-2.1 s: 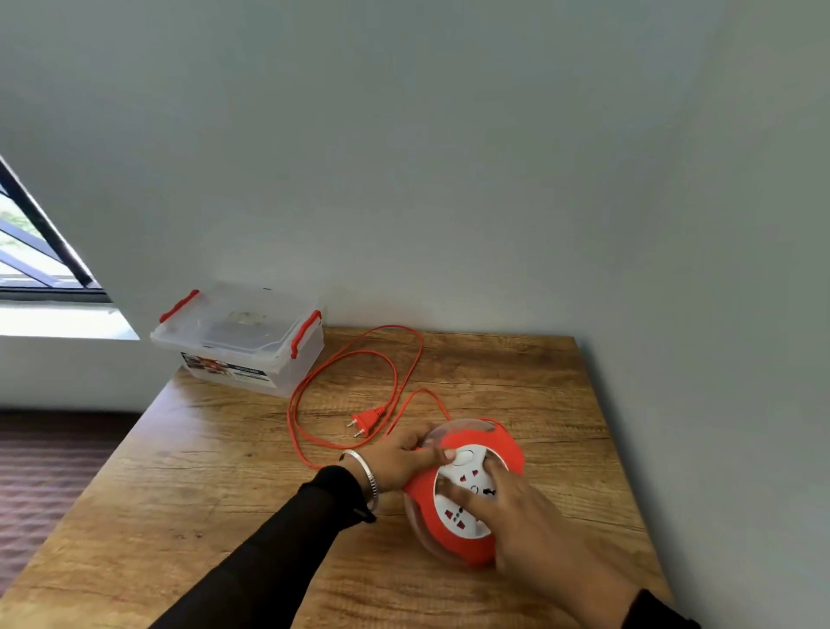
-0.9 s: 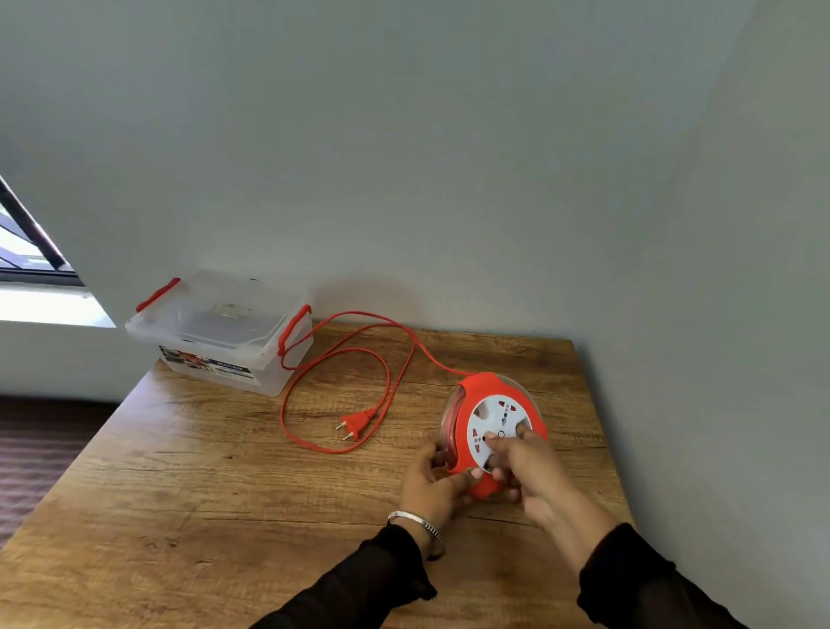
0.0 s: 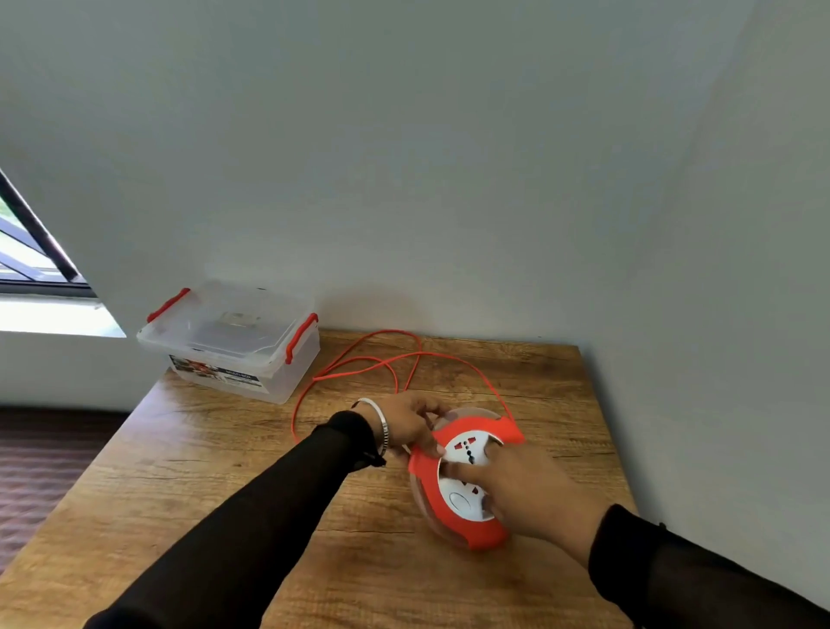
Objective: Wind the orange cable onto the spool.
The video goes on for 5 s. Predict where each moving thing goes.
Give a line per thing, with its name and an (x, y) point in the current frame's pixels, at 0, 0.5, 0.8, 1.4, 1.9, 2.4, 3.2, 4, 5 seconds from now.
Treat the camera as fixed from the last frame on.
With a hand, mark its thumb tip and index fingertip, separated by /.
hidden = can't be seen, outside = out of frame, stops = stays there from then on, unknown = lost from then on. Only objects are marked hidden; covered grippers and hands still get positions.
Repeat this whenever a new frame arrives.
orange and white cable spool: (467, 476) (493, 433) (493, 420) (495, 405) (472, 419) (447, 459) (469, 433) (479, 443) (460, 447)
orange cable with plug: (383, 366) (370, 391) (369, 394) (367, 406) (362, 395) (370, 373) (376, 370) (373, 385) (365, 378)
left hand: (443, 455)/(458, 420) (462, 456)/(455, 430) (496, 476)/(473, 454) (477, 435)/(467, 422) (447, 416)/(437, 415) (442, 416)/(435, 421) (445, 417)/(444, 405) (454, 425)/(450, 413) (444, 416)/(443, 411)
right hand: (479, 490)/(436, 457) (477, 454)/(479, 399) (474, 432)/(490, 383) (482, 394)/(498, 385) (498, 424)/(500, 396) (484, 485)/(432, 463) (453, 450)/(456, 397) (478, 444)/(482, 417) (478, 479)/(448, 429)

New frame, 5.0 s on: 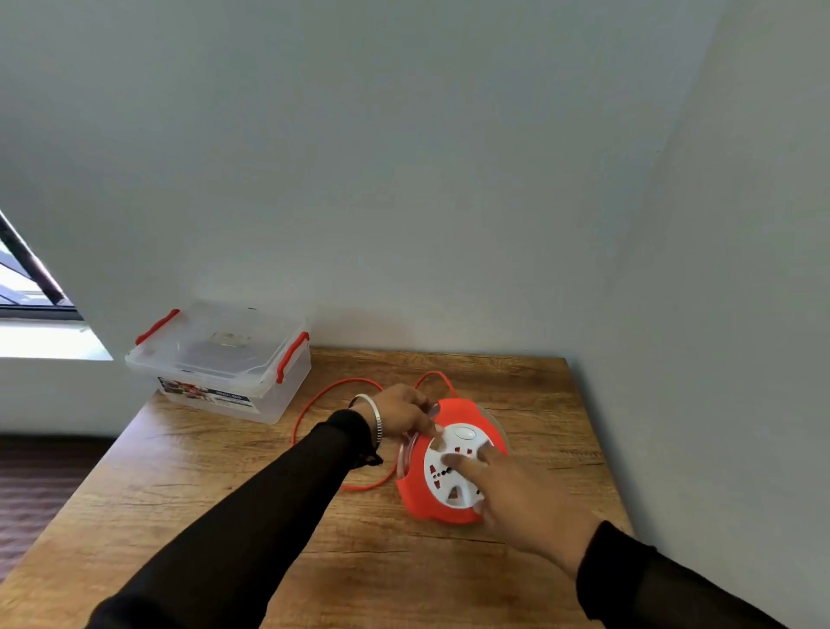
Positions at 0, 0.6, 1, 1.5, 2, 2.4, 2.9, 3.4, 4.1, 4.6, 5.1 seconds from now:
orange and white cable spool: (453, 462) (461, 454) (483, 447) (482, 427) (461, 451) (464, 458) (470, 455) (491, 441) (484, 429) (461, 461) (470, 455)
orange cable with plug: (357, 396) (354, 394) (347, 426) (359, 426) (351, 403) (370, 382) (374, 376) (380, 394) (408, 470) (398, 390) (404, 387)
left hand: (436, 432)/(435, 426) (441, 448)/(445, 414) (459, 460)/(452, 414) (465, 487)/(436, 438) (437, 460)/(434, 429) (438, 453)/(445, 421) (448, 452)/(450, 417) (466, 461)/(453, 418) (471, 489)/(449, 446) (437, 455)/(447, 431) (448, 449)/(453, 427)
right hand: (471, 494)/(441, 444) (458, 475)/(445, 420) (463, 436)/(494, 415) (478, 444)/(472, 442) (480, 457)/(482, 423) (475, 488)/(445, 424) (464, 479)/(457, 422) (471, 429)/(501, 411) (478, 443)/(471, 443) (478, 491)/(455, 433) (469, 474)/(449, 427)

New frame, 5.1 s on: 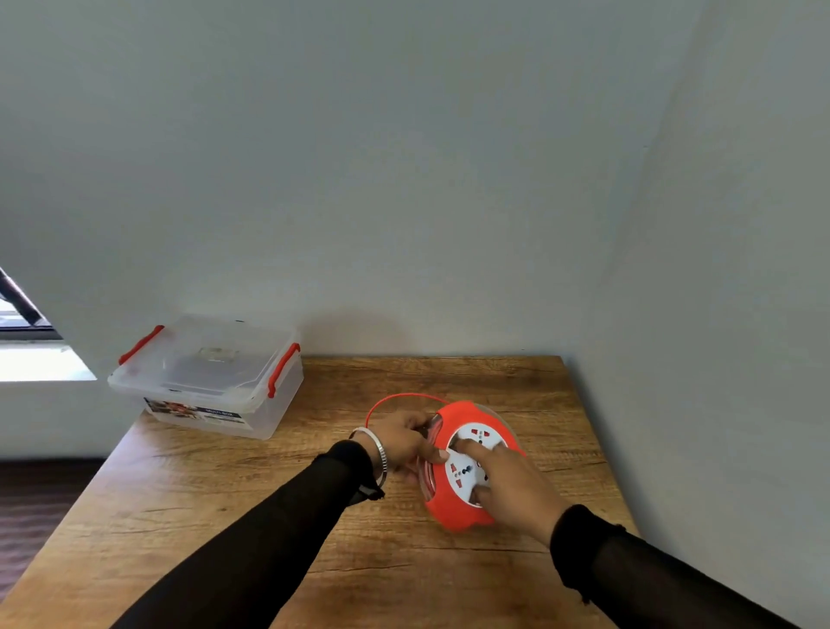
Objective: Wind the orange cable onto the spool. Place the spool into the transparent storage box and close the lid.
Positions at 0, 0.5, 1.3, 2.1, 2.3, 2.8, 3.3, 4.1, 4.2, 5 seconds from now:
orange and white cable spool: (471, 464) (481, 434) (458, 464) (477, 461) (486, 462) (546, 470) (558, 471) stops
orange cable with plug: (399, 396) (422, 402) (444, 398) (447, 384) (449, 389) (500, 410) (488, 409) (468, 409) stops
transparent storage box with red latches: (213, 388) (213, 388) (213, 388) (213, 388) (213, 388) (213, 388) (213, 388) (253, 424) (275, 437) (309, 450)
transparent box lid: (206, 358) (206, 358) (206, 358) (206, 358) (206, 358) (206, 358) (206, 358) (246, 398) (267, 414) (308, 430)
left hand: (447, 457)/(451, 434) (455, 457)/(446, 424) (436, 439)/(442, 424) (447, 453)/(451, 427) (452, 459)/(454, 436) (508, 475)/(512, 457) (425, 398)/(424, 392) (181, 377)/(169, 362) (190, 387)/(181, 389) (208, 416)/(197, 446)
right hand: (470, 482)/(448, 435) (458, 441)/(480, 401) (498, 486)/(446, 471) (473, 475)/(449, 441) (476, 472)/(457, 440) (538, 475)/(517, 450) (452, 409)/(428, 397) (282, 402)/(298, 366) (319, 413)/(352, 378) (341, 380)/(356, 376)

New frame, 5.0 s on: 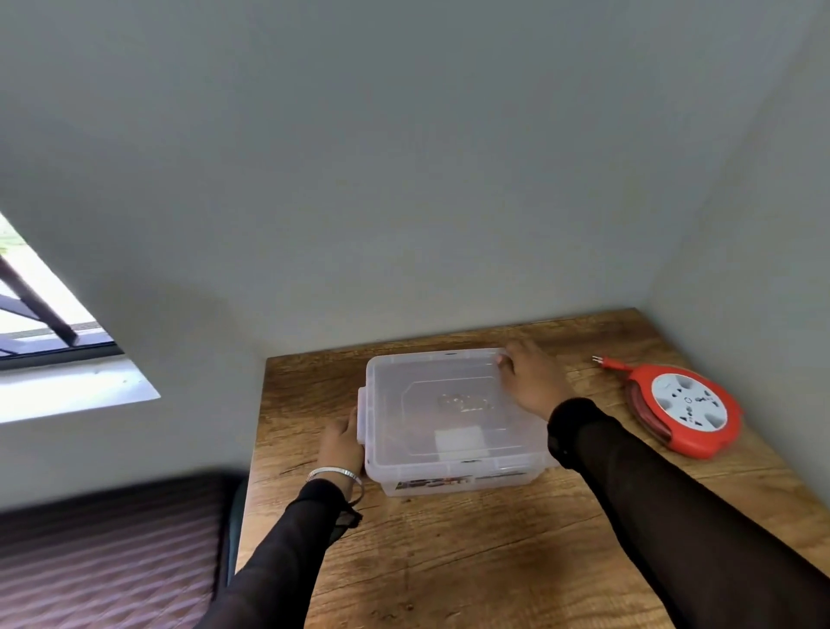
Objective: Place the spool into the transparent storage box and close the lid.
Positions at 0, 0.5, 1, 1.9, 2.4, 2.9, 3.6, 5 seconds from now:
orange and white cable spool: (683, 409) (683, 409) (683, 409) (680, 410) (682, 383) (491, 370) (452, 413) (455, 407)
orange cable with plug: (613, 364) (613, 364) (613, 364) (632, 362) (629, 349) (446, 404) hidden (421, 456)
transparent storage box with red latches: (455, 429) (450, 427) (458, 410) (458, 410) (458, 410) (473, 424) (449, 419) (470, 433)
transparent box lid: (453, 410) (456, 402) (530, 525) (542, 545) (542, 545) (542, 545) (542, 545) (520, 347)
left hand: (361, 412)/(369, 443) (353, 433)/(364, 443) (467, 452)/(462, 456) (674, 449)/(661, 416) (678, 404)/(651, 352) (398, 376)/(392, 362) (412, 403)/(387, 376) (400, 363)/(403, 360)
right hand: (501, 355)/(503, 349) (509, 322)/(504, 315) (654, 571)/(625, 535) (710, 436)/(728, 420) (718, 378)/(724, 368) (520, 349)/(518, 302) (478, 389)/(474, 350) (637, 307)/(655, 268)

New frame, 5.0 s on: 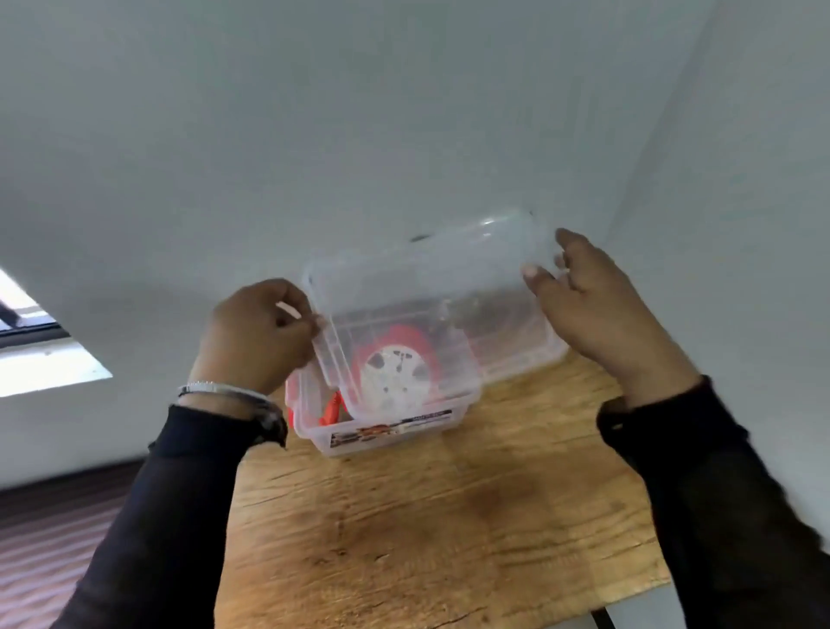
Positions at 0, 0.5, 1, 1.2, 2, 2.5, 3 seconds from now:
orange and white cable spool: (394, 375) (394, 375) (394, 375) (394, 375) (394, 375) (370, 321) (368, 308)
transparent storage box with red latches: (385, 386) (385, 386) (383, 386) (384, 382) (388, 380) (361, 329) (363, 318)
transparent box lid: (437, 309) (389, 362) (384, 364) (384, 365) (392, 365) (366, 317) (364, 303)
left hand: (313, 324)/(313, 320) (296, 378)/(285, 380) (297, 365)/(288, 346) (299, 363)/(296, 350) (298, 364)/(290, 361) (283, 312)/(278, 309) (297, 286)/(272, 270)
right hand: (526, 262)/(550, 227) (468, 343)/(467, 325) (459, 344)/(447, 323) (455, 337)/(441, 320) (452, 337)/(455, 340) (428, 300)/(429, 280) (418, 294)/(424, 276)

